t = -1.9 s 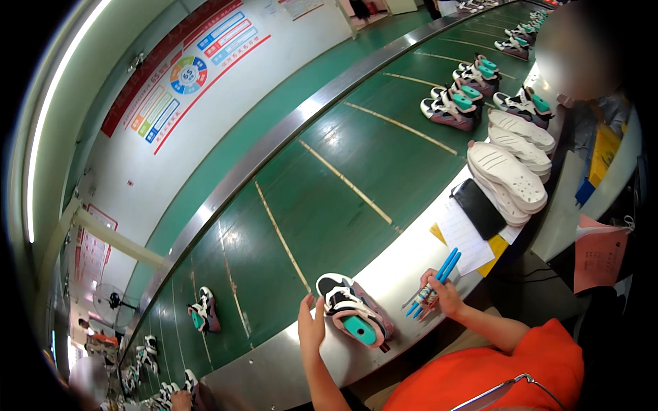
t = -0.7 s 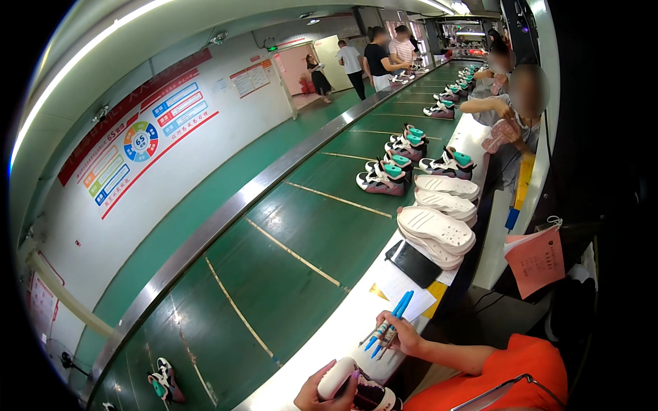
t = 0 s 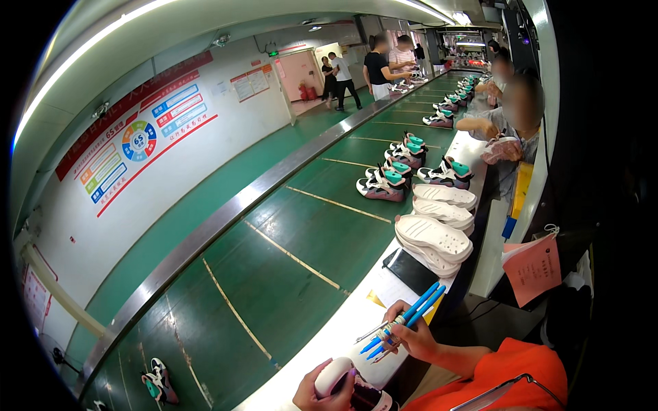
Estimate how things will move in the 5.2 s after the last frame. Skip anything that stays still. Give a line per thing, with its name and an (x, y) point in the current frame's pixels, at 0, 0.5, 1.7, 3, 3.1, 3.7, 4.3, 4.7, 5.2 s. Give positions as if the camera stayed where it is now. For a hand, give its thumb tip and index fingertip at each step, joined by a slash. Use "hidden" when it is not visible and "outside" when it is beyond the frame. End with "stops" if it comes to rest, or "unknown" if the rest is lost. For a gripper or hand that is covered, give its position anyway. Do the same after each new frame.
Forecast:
black, white and pink sneaker with teal last: (353, 388) hidden (324, 383) (302, 387) (302, 388) (319, 390) (313, 402) outside outside
bundle of blue pens tied with rubber bands: (401, 324) (401, 326) (386, 358) (364, 354) (365, 355) (400, 359) (392, 363) (386, 363) (371, 408)
right hand: (393, 326)/(392, 321) (395, 331)/(392, 325) (377, 375)/(388, 346) (350, 368)/(364, 342) (352, 369)/(366, 342) (385, 368)/(390, 355) (389, 356)/(386, 359) (390, 354)/(383, 358) outside/(369, 407)

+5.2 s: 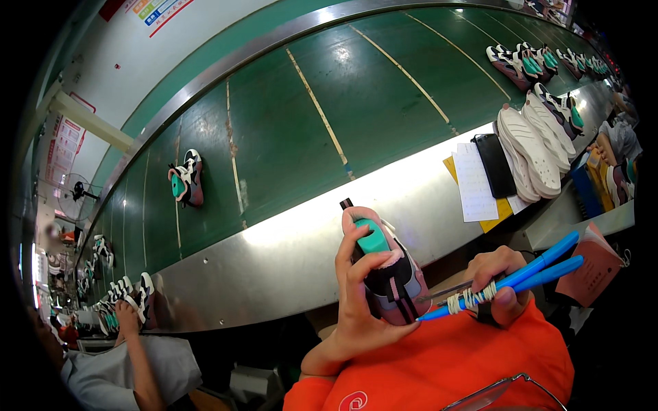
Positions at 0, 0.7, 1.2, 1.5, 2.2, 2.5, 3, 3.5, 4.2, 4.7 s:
black, white and pink sneaker with teal last: (387, 267) (377, 269) (371, 269) (367, 269) (366, 281) (338, 240) (309, 135) (321, 128) stops
bundle of blue pens tied with rubber bands: (496, 289) (479, 296) (475, 314) (470, 327) (461, 239) (441, 231) (430, 232) (427, 236) stops
left hand: (424, 308)/(391, 255) (413, 312)/(374, 255) (407, 310)/(365, 253) (403, 310)/(359, 252) (395, 320)/(389, 324) (372, 296)/(370, 293) (335, 183)/(318, 150) (419, 364)/(404, 381) (404, 354)/(375, 365) (303, 218)/(275, 189)
right hand: (506, 298)/(480, 286) (484, 307)/(464, 290) (452, 346)/(442, 316) (437, 357)/(431, 322) (467, 229)/(454, 233) (446, 220)/(435, 228) (432, 221)/(424, 229) stops

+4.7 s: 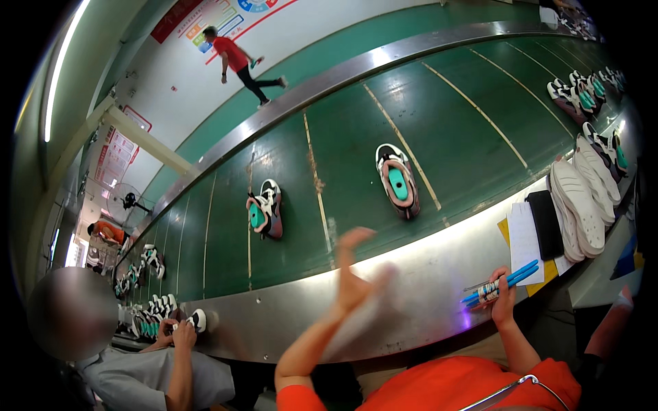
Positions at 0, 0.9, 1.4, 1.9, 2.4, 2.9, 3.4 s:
black, white and pink sneaker with teal last: (265, 210) (342, 275) (391, 288) (381, 276) (418, 319) (430, 333) (425, 333)
bundle of blue pens tied with rubber bands: (499, 286) (489, 282) stops
left hand: (391, 266)/(367, 236) (338, 306)/(311, 281) (377, 302)/(361, 290) (370, 232)/(371, 235) (395, 307)/(390, 281) (414, 316)/(415, 295) (398, 308)/(408, 301)
right hand: (505, 274)/(496, 280) (491, 274)/(482, 280) (489, 273)/(480, 280) (485, 269)/(477, 275) (486, 271)/(476, 276) (484, 272)/(478, 277) (489, 271)/(482, 275)

